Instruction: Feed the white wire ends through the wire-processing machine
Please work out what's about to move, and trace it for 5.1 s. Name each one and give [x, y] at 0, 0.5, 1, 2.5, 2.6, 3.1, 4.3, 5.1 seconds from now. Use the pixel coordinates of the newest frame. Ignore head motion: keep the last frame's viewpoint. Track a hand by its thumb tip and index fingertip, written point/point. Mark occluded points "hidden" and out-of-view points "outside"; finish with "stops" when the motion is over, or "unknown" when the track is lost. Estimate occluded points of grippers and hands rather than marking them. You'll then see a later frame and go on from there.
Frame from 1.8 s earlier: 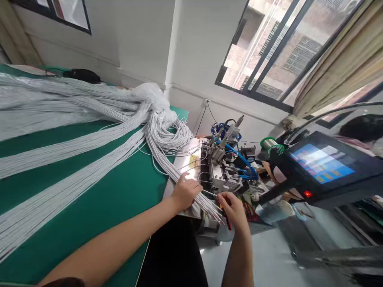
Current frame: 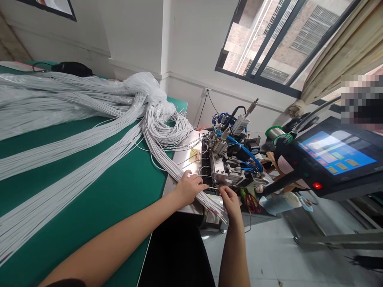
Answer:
right hand: [220, 188]/[220, 195] [219, 187]/[220, 194] [231, 202]/[228, 207] [219, 188]/[220, 194] [219, 188]/[220, 194] [219, 189]/[221, 195] [227, 194]/[226, 196] [222, 187]/[221, 192]

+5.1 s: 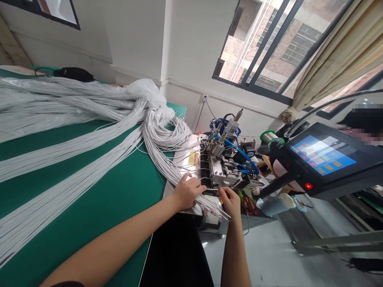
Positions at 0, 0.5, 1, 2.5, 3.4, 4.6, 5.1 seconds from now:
left hand: [194, 196]/[204, 189] [195, 195]/[202, 189] [194, 195]/[202, 188] [196, 193]/[206, 190] [199, 188]/[201, 191] [196, 191]/[206, 189] [196, 192]/[205, 188]
right hand: [220, 188]/[219, 194] [217, 189]/[219, 196] [226, 199]/[224, 205] [215, 203]/[215, 206] [220, 187]/[219, 190] [219, 190]/[219, 195] [218, 189]/[219, 196]

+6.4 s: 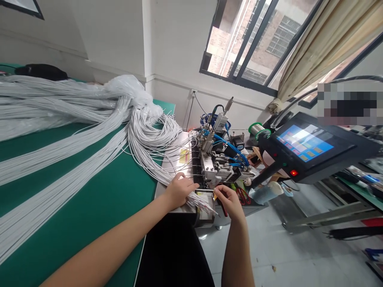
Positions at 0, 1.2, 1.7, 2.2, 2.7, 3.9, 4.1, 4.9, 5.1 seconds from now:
left hand: [186, 190]/[198, 186] [187, 192]/[195, 186] [186, 193]/[195, 187] [187, 193]/[196, 186] [192, 187]/[195, 185] [191, 188]/[193, 192] [190, 186]/[193, 190] [187, 188]/[194, 187] [189, 186]/[195, 186]
right hand: [215, 190]/[215, 195] [210, 185]/[212, 191] [214, 187]/[214, 195] [211, 200]/[210, 204] [215, 187]/[214, 191] [212, 184]/[211, 188] [213, 184]/[211, 186] [210, 185]/[212, 191] [210, 184]/[212, 191]

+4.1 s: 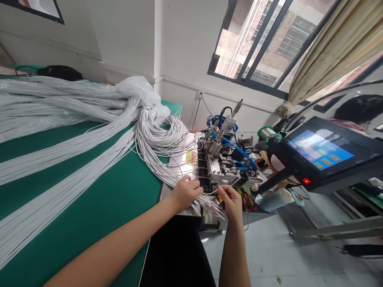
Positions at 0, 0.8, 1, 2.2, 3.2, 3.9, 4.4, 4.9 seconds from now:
small red-handled tool: hidden hidden hidden [229, 214] hidden hidden hidden [225, 206]
single white wire: hidden hidden hidden [215, 199] [209, 189] [207, 189] hidden hidden
left hand: [196, 189]/[198, 193] [193, 191]/[200, 189] [195, 188]/[200, 189] [191, 193]/[202, 191] [192, 196]/[201, 189] [192, 198]/[199, 189] [191, 197]/[199, 190] [200, 192]/[206, 189]
right hand: [219, 188]/[217, 190] [216, 189]/[217, 195] [216, 188]/[218, 195] [229, 202]/[227, 205] [217, 189]/[217, 194] [222, 196]/[222, 204] [223, 213]/[223, 221] [225, 189]/[223, 196]

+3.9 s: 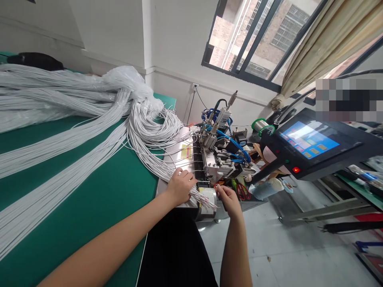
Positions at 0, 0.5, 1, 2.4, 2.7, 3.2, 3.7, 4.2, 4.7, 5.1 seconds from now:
small red-handled tool: hidden hidden [221, 196] [223, 204] [223, 204] [223, 203] [222, 203] [217, 191] [219, 196] [220, 199]
single white wire: hidden hidden [211, 182] [202, 181] hidden hidden hidden hidden hidden hidden
single white wire: hidden hidden hidden hidden hidden [206, 194] [206, 186] [207, 180] [205, 182] [203, 181]
left hand: [188, 190]/[195, 182] [188, 190]/[195, 183] [196, 185]/[202, 181] [189, 189]/[196, 183] [191, 188]/[196, 182] [191, 189]/[196, 182] [190, 186]/[198, 182] [193, 184]/[199, 182] [189, 187]/[198, 180] [189, 188]/[196, 182]
right hand: [218, 187]/[217, 195] [218, 203]/[219, 210] [220, 181]/[219, 187] [221, 187]/[220, 195] [218, 207]/[217, 208] [217, 197]/[216, 199] [217, 187]/[216, 189] [218, 178]/[215, 183] [212, 181]/[213, 187] [212, 180]/[214, 186]

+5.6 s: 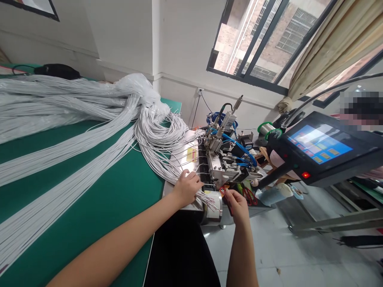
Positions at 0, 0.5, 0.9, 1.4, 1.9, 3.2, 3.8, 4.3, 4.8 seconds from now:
single white wire: hidden hidden hidden hidden [212, 189] [213, 185] [210, 184] [210, 185] [206, 181]
right hand: [227, 191]/[225, 198] [219, 210]/[217, 212] [219, 205]/[219, 209] [216, 208]/[216, 214] [223, 190]/[222, 194] [219, 183]/[218, 187] [217, 183]/[220, 191] [218, 184]/[218, 191] [220, 188]/[219, 191]

